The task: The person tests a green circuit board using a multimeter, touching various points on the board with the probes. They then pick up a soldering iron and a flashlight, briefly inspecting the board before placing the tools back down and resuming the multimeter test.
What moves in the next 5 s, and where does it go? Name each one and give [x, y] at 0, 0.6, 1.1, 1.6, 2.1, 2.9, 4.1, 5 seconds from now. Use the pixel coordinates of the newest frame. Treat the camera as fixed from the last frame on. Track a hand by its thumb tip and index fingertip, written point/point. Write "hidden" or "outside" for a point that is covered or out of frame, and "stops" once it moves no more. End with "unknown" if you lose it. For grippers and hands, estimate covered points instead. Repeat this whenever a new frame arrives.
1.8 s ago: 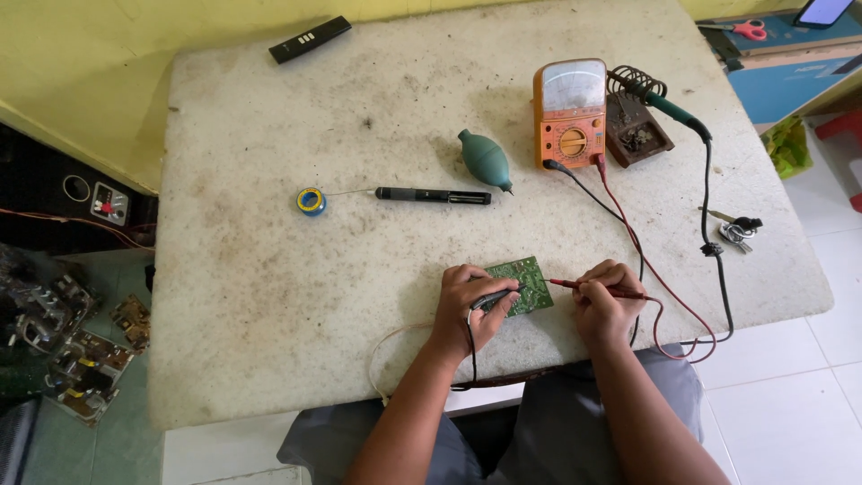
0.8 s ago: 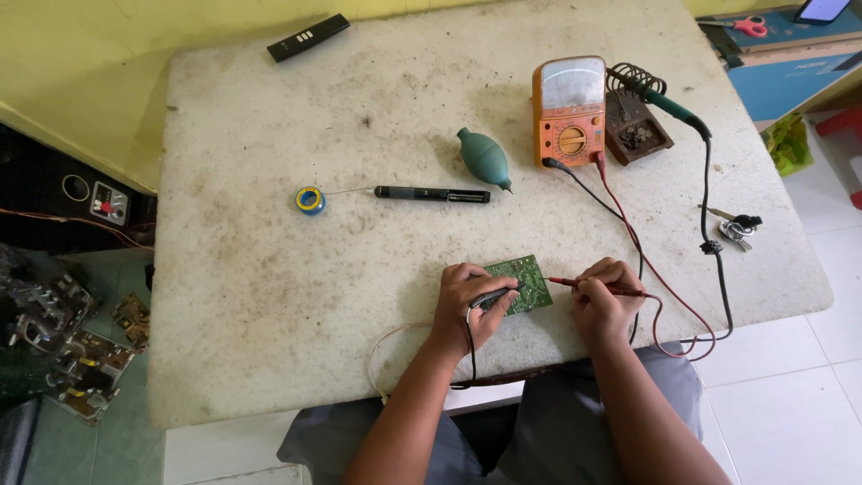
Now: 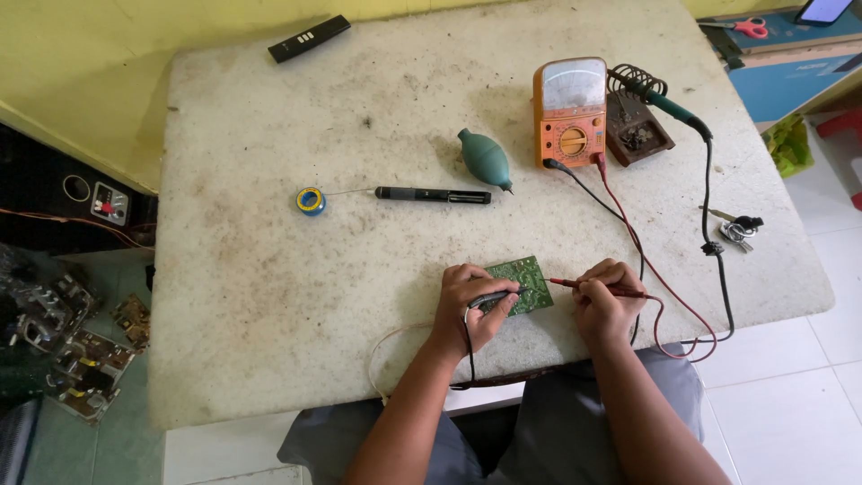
black multimeter probe: [489, 296] [490, 296] [489, 296] [489, 297] [466, 286] stops
left hand: [515, 295]/[515, 288] [515, 295]/[516, 288] [515, 292]/[518, 285] [517, 295]/[516, 288] [490, 279]/[491, 276] stops

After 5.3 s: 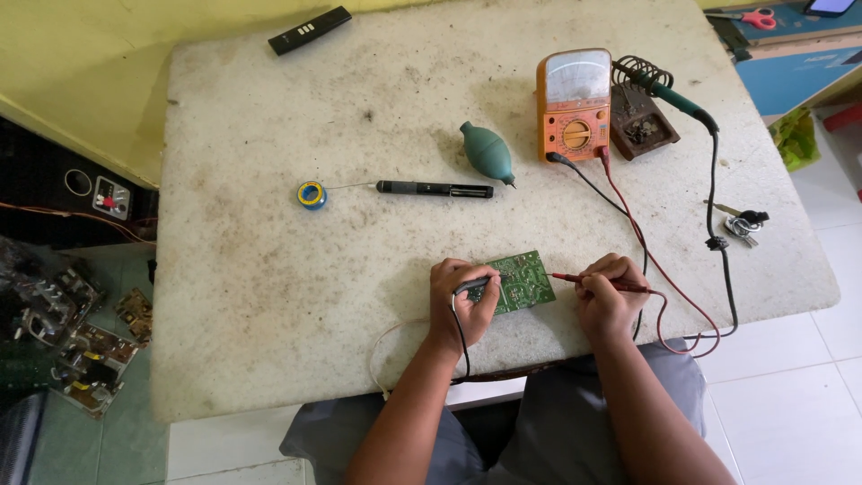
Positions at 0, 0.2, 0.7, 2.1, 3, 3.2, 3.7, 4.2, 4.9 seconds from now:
red multimeter probe: [593, 282] [593, 281] [568, 279] stops
right hand: [583, 279]/[599, 289] [583, 280]/[600, 289] [557, 280]/[567, 280] stops

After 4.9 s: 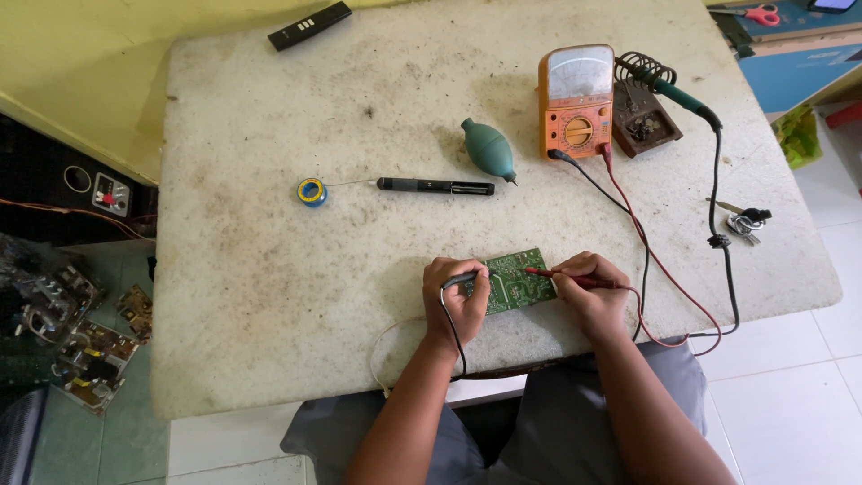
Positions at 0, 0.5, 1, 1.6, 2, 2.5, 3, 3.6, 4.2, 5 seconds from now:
right hand: [556, 276]/[564, 277] [557, 276]/[564, 278] [557, 275]/[565, 277] [549, 276]/[561, 277] [546, 277]/[558, 276] [544, 277]/[556, 278] [545, 276]/[556, 276] [544, 278]/[556, 277] [534, 276]/[544, 275] [534, 276]/[545, 275]

